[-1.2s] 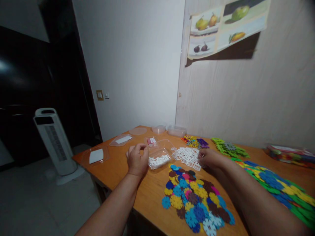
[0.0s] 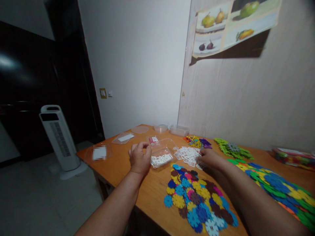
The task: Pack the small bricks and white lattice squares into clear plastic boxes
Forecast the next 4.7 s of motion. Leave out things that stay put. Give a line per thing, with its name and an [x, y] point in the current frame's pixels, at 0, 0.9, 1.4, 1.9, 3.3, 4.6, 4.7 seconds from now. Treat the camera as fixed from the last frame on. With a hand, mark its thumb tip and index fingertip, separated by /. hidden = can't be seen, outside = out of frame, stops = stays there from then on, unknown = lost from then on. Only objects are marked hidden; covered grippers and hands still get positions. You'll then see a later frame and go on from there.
white lattice square: hidden hidden hidden hidden hidden [188, 143] [176, 146]
right hand: [196, 159]/[201, 158] [203, 165]/[206, 163] [193, 146]/[196, 145] [202, 168]/[202, 166] [194, 153]/[191, 146] [192, 143]/[190, 143] [190, 141]/[188, 138]

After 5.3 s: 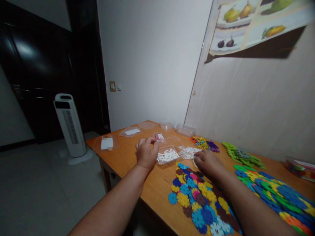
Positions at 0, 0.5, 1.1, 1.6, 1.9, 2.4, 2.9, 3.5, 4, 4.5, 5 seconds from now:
white lattice square: hidden [199, 161] [193, 144] hidden hidden hidden hidden hidden hidden hidden hidden
white lattice square: hidden hidden hidden hidden [200, 160] [190, 150] hidden hidden hidden hidden hidden
white lattice square: hidden hidden hidden hidden hidden hidden hidden [201, 159] [192, 139] hidden hidden
white lattice square: hidden hidden hidden hidden hidden hidden hidden hidden hidden [195, 158] [186, 142]
right hand: [196, 158]/[196, 161] [199, 161]/[201, 161] [198, 143]/[196, 144] [196, 161]/[197, 159] [200, 161]/[203, 160] [193, 154]/[192, 152] [196, 151]/[198, 158] [202, 161]/[202, 163] [198, 142]/[196, 139] [198, 161]/[198, 164] [202, 142]/[198, 141]

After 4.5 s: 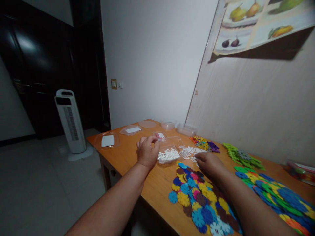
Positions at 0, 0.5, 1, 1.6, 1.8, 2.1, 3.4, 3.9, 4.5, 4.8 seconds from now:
white lattice square: [195, 158] [187, 141] hidden hidden hidden hidden hidden hidden hidden hidden
white lattice square: hidden hidden hidden [207, 153] [195, 146] hidden hidden hidden hidden hidden
right hand: [199, 161]/[198, 164] [203, 143]/[199, 141] [207, 166]/[211, 167] [205, 153]/[210, 156] [198, 145]/[200, 147] [207, 150]/[206, 150] [199, 147]/[201, 152] [205, 154]/[206, 156] [200, 143]/[198, 141] [205, 157]/[204, 156]

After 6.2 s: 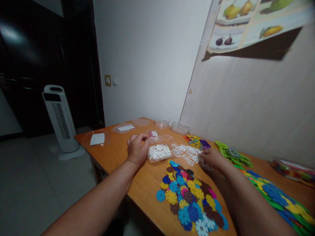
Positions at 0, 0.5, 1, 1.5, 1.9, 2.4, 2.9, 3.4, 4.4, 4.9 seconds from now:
right hand: [200, 156]/[204, 161] [194, 145]/[193, 145] [196, 161]/[201, 161] [196, 147]/[198, 148] [196, 159]/[201, 162] [190, 148]/[191, 148] [191, 164]/[197, 163] [196, 152]/[202, 151] [202, 157]/[205, 162] [192, 156]/[197, 157]

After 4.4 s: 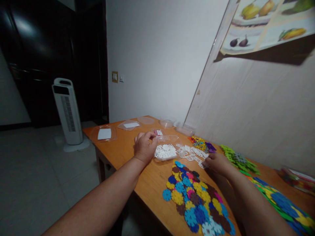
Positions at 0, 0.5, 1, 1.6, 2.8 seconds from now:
right hand: [207, 160]/[210, 165] [198, 157]/[202, 159] [199, 163]/[206, 163] [197, 161]/[202, 164] [194, 158]/[193, 161]

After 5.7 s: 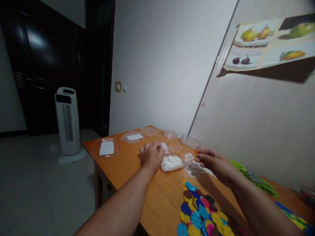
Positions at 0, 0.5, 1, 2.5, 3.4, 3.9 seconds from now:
right hand: [200, 157]/[201, 155] [190, 167]/[196, 171] [193, 166]/[197, 168] [197, 175]/[203, 175] [192, 165]/[191, 158] [198, 173]/[197, 171]

